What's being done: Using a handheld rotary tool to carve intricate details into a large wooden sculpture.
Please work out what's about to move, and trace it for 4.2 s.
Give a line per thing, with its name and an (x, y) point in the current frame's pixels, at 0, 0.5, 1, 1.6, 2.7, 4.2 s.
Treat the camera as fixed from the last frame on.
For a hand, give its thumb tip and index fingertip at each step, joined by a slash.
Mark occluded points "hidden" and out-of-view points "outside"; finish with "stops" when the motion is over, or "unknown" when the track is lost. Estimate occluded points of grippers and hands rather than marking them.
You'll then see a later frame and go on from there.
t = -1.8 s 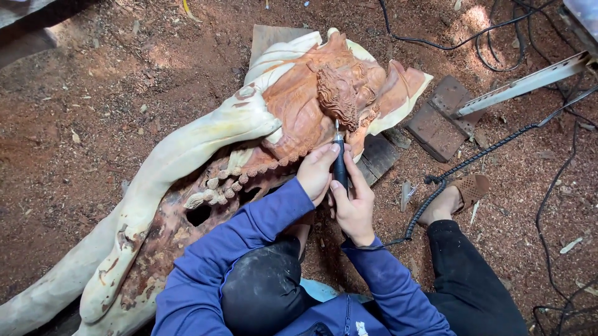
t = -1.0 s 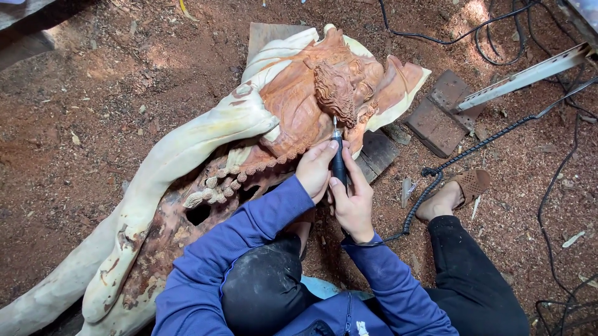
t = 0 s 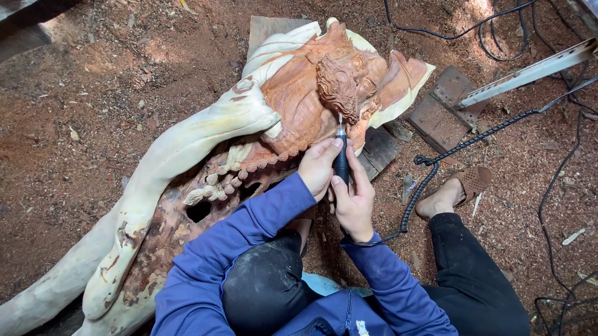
black handheld rotary carving tool: (342, 162) (341, 162) (341, 161) (342, 162) (342, 160) (342, 145)
left hand: (337, 142)/(348, 141) (337, 140)/(347, 140) (335, 140)/(347, 140) (337, 140)/(347, 139) (338, 135)/(350, 135) (332, 126)/(351, 127)
right hand: (338, 176)/(351, 148) (335, 180)/(347, 148) (338, 175)/(349, 146) (334, 180)/(346, 148) (336, 174)/(345, 144) (343, 166)/(345, 124)

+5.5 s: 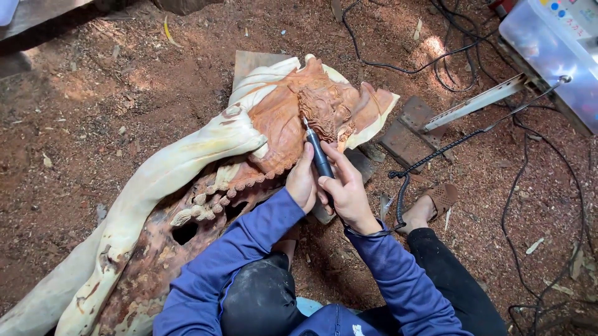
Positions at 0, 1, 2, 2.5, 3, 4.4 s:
black handheld rotary carving tool: (320, 160) (340, 175) (363, 184) (363, 191) (365, 194) (361, 190)
left hand: (307, 142)/(332, 149) (334, 155)/(348, 162) (357, 172)/(363, 172) (360, 180)/(364, 176) (358, 182)/(362, 178) (352, 164)/(362, 167)
right hand: (321, 179)/(321, 143) (340, 196)/(343, 158) (366, 201)/(370, 169) (365, 207)/(371, 178) (368, 207)/(373, 178) (377, 209)/(364, 180)

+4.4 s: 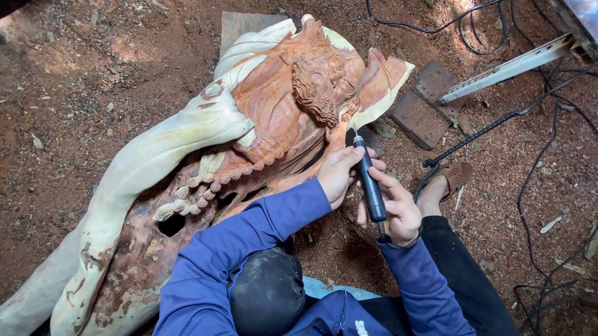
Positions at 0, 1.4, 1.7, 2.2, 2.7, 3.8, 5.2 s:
black handheld rotary carving tool: (368, 177) (361, 167) (362, 167) (364, 166) (383, 177) (377, 178) (367, 164)
left hand: (359, 148)/(372, 150) (350, 139)/(366, 144) (350, 140)/(366, 145) (353, 141)/(366, 145) (368, 145)/(380, 149) (358, 148)/(366, 147) (379, 160)/(368, 145)
right hand: (384, 201)/(373, 167) (353, 174)/(353, 155) (352, 174)/(354, 155) (355, 176)/(356, 158) (367, 173)/(379, 155) (362, 157)/(370, 141) (373, 146)/(378, 142)

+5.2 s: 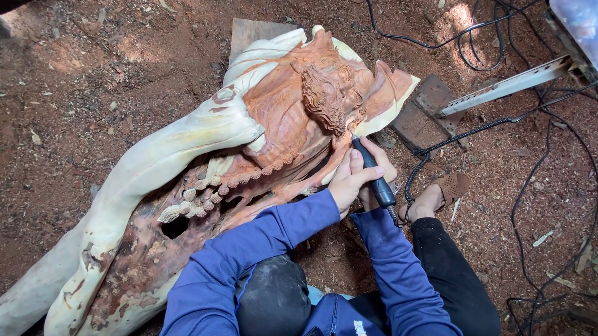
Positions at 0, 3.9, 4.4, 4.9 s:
right hand: (378, 154)/(383, 149) (353, 153)/(361, 140) stops

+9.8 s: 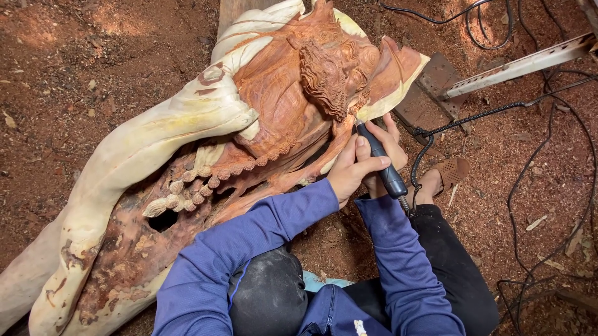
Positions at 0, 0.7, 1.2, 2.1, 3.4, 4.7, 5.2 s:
black handheld rotary carving tool: (382, 160) (387, 167) (427, 195) (410, 200) (412, 184) (412, 172) (393, 149)
left hand: (392, 162)/(379, 136) (391, 169)/(384, 142) (413, 159)/(408, 156) (392, 173)/(401, 173) (410, 161)/(411, 159) (403, 164)/(406, 152) (380, 144)/(387, 136)
right hand: (358, 137)/(368, 123) (367, 144)/(376, 130) (430, 180)/(429, 157) (411, 205)/(437, 171) (405, 199)/(432, 176) (411, 183)/(410, 161) (397, 158)/(391, 141)

